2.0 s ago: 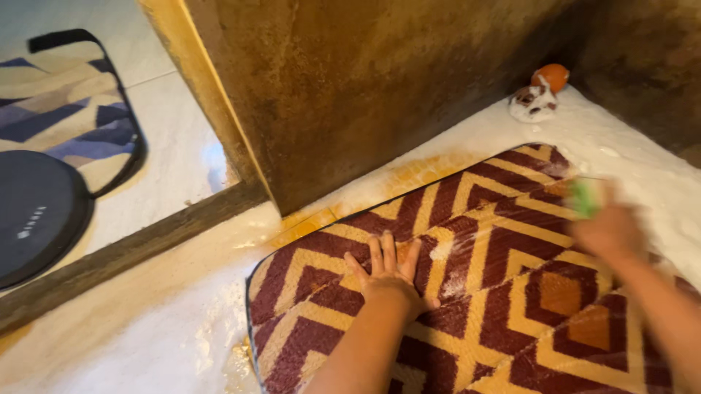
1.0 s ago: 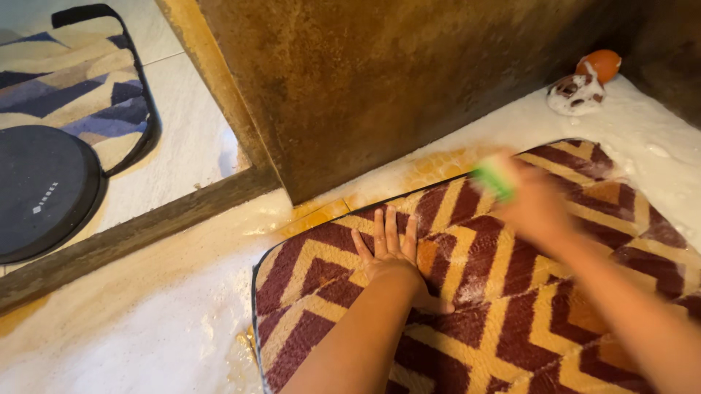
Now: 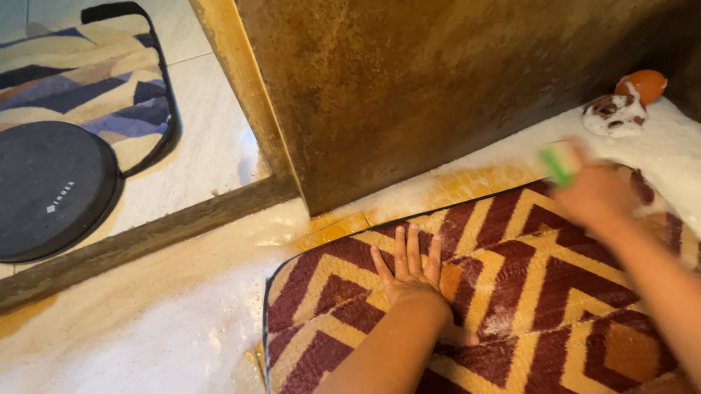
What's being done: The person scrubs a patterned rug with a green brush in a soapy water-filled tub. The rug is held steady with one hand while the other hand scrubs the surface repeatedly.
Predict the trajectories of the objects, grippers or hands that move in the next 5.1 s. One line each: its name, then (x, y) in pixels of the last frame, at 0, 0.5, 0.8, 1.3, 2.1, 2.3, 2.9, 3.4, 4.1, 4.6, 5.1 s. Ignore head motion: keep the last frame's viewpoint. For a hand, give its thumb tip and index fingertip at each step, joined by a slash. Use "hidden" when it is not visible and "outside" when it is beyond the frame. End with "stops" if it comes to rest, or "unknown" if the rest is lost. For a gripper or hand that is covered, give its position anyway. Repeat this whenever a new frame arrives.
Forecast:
green and white scrub brush: (562, 162) (651, 165) (479, 243) (527, 279) outside outside outside (529, 315) (586, 306) (490, 365) (529, 352)
left hand: (473, 348)/(433, 235) (473, 347)/(431, 236) (470, 349)/(431, 235) (472, 349)/(433, 236) (473, 336)/(431, 246) (458, 334)/(446, 260) (465, 354)/(484, 288) (466, 349)/(486, 289) (461, 347)/(482, 288) (458, 351)/(475, 296) (410, 387)/(405, 292)
right hand: (564, 198)/(575, 158) (554, 209)/(564, 155) (509, 269)/(509, 224) (540, 320)/(557, 288) outside/(480, 391) outside outside (559, 370)/(561, 304) (600, 346)/(612, 290) outside/(524, 343) outside/(559, 363)

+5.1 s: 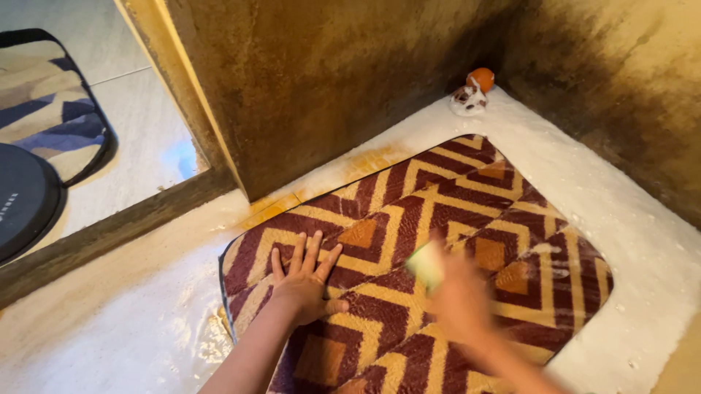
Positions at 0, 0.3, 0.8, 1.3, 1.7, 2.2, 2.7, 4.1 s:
green and white scrub brush: (428, 265) (450, 246) (345, 318) (320, 325) (478, 206) (433, 194) (374, 218) (496, 239)
left hand: (350, 309)/(339, 243) (341, 302)/(340, 243) (314, 295)/(341, 249) (312, 291)/(340, 246) (310, 310)/(316, 233) (308, 311)/(304, 229) stops
right hand: (438, 296)/(447, 267) (448, 282)/(448, 244) (378, 328)/(351, 295) (358, 323)/(347, 291) (463, 234)/(483, 187) (425, 221)/(430, 173) (386, 243)/(377, 205) (482, 265)/(492, 219)

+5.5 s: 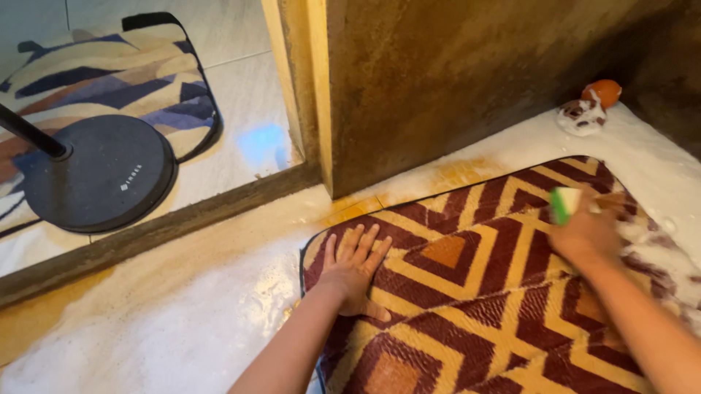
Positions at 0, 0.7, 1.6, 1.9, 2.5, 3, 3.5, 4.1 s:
green and white scrub brush: (566, 205) (487, 183) (463, 193) (507, 157) (584, 156) (581, 163) (472, 240) (477, 287)
left hand: (384, 322)/(386, 235) (385, 320)/(374, 223) (447, 271)/(397, 204) (451, 277)/(406, 200) (453, 276)/(406, 200) (447, 274)/(404, 199) (446, 272)/(404, 195) (451, 274)/(407, 200)
right hand: (536, 222)/(569, 183) (483, 208)/(501, 182) (471, 215)/(472, 173) (504, 180)/(518, 143) (559, 184)/(586, 140) (562, 183)/(582, 142) (488, 263)/(492, 218) (503, 309)/(504, 254)

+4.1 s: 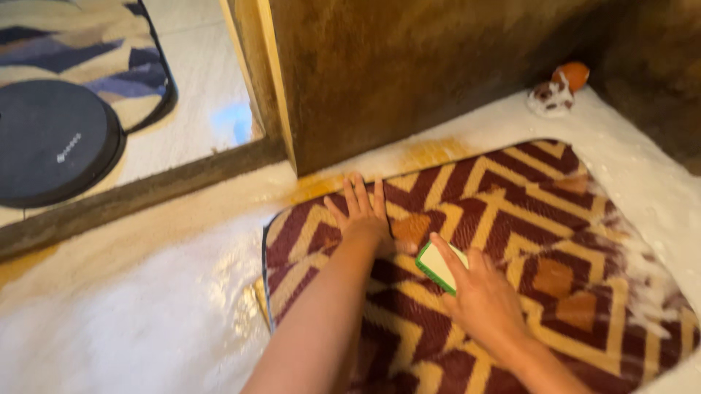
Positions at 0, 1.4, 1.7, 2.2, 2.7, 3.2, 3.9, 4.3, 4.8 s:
green and white scrub brush: (441, 265) (484, 319) (700, 337) (563, 312) (425, 334) (570, 316) (524, 278) (678, 283) (520, 292)
left hand: (416, 252)/(374, 177) (453, 232)/(446, 216) (449, 234)/(449, 220) (435, 238)/(448, 216) (433, 242)/(447, 217) stops
right hand: (466, 287)/(468, 232) (498, 358)/(494, 296) (657, 348)/outside (552, 355)/(578, 324) (453, 367)/(437, 313) (562, 355)/(598, 312) (526, 317)/(543, 295) (637, 296)/(694, 265) (525, 329)/(542, 296)

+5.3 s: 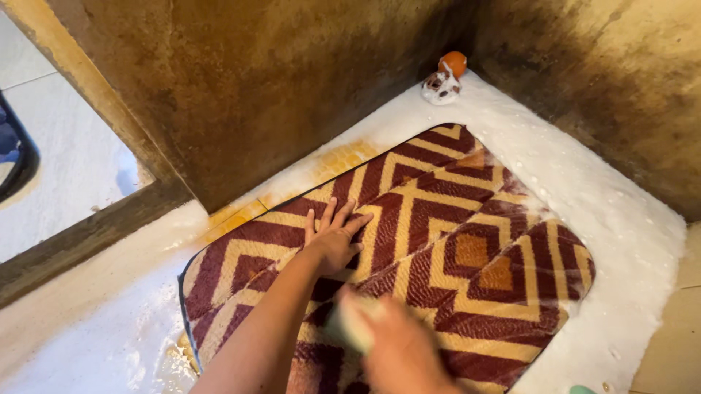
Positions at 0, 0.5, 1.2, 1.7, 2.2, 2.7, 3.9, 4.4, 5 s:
green and white scrub brush: (355, 322) (507, 237) (441, 228) (528, 192) (466, 220) (351, 314) (428, 254) (530, 202) (572, 232)
right hand: (386, 346)/(388, 302) (506, 261)/(533, 223) (442, 259)/(452, 238) (510, 216)/(539, 166) (466, 260)/(479, 225) (391, 323)/(392, 284) (444, 284)/(445, 244) (512, 231)/(537, 188) (550, 252)/(582, 207)

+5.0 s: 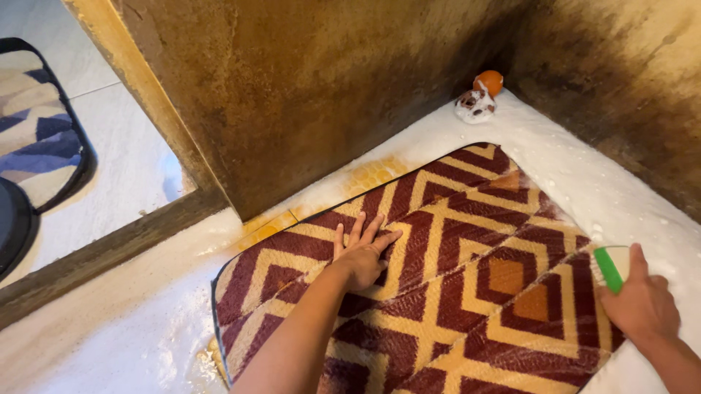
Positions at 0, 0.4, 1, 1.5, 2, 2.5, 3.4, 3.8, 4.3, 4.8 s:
green and white scrub brush: (614, 267) (389, 358) (335, 367) (431, 257) (453, 224) (350, 242) (363, 200) (366, 215) (401, 192) (432, 173)
left hand: (383, 263)/(398, 231) (382, 262)/(397, 229) (377, 274)/(392, 238) (275, 302)/(271, 253) (232, 290)/(269, 258) (226, 289)/(258, 259) (238, 281)/(260, 255) (231, 274)/(244, 250) (283, 182)/(273, 164) (368, 310)/(326, 231)
right hand: (589, 287)/(627, 241) (447, 347)/(448, 300) (400, 363)/(398, 318) (425, 291)/(441, 245) (442, 253)/(451, 195) (355, 275)/(362, 243) (356, 236)/(369, 206) (365, 246)/(374, 207) (272, 282)/(267, 265) (430, 202)/(441, 167)

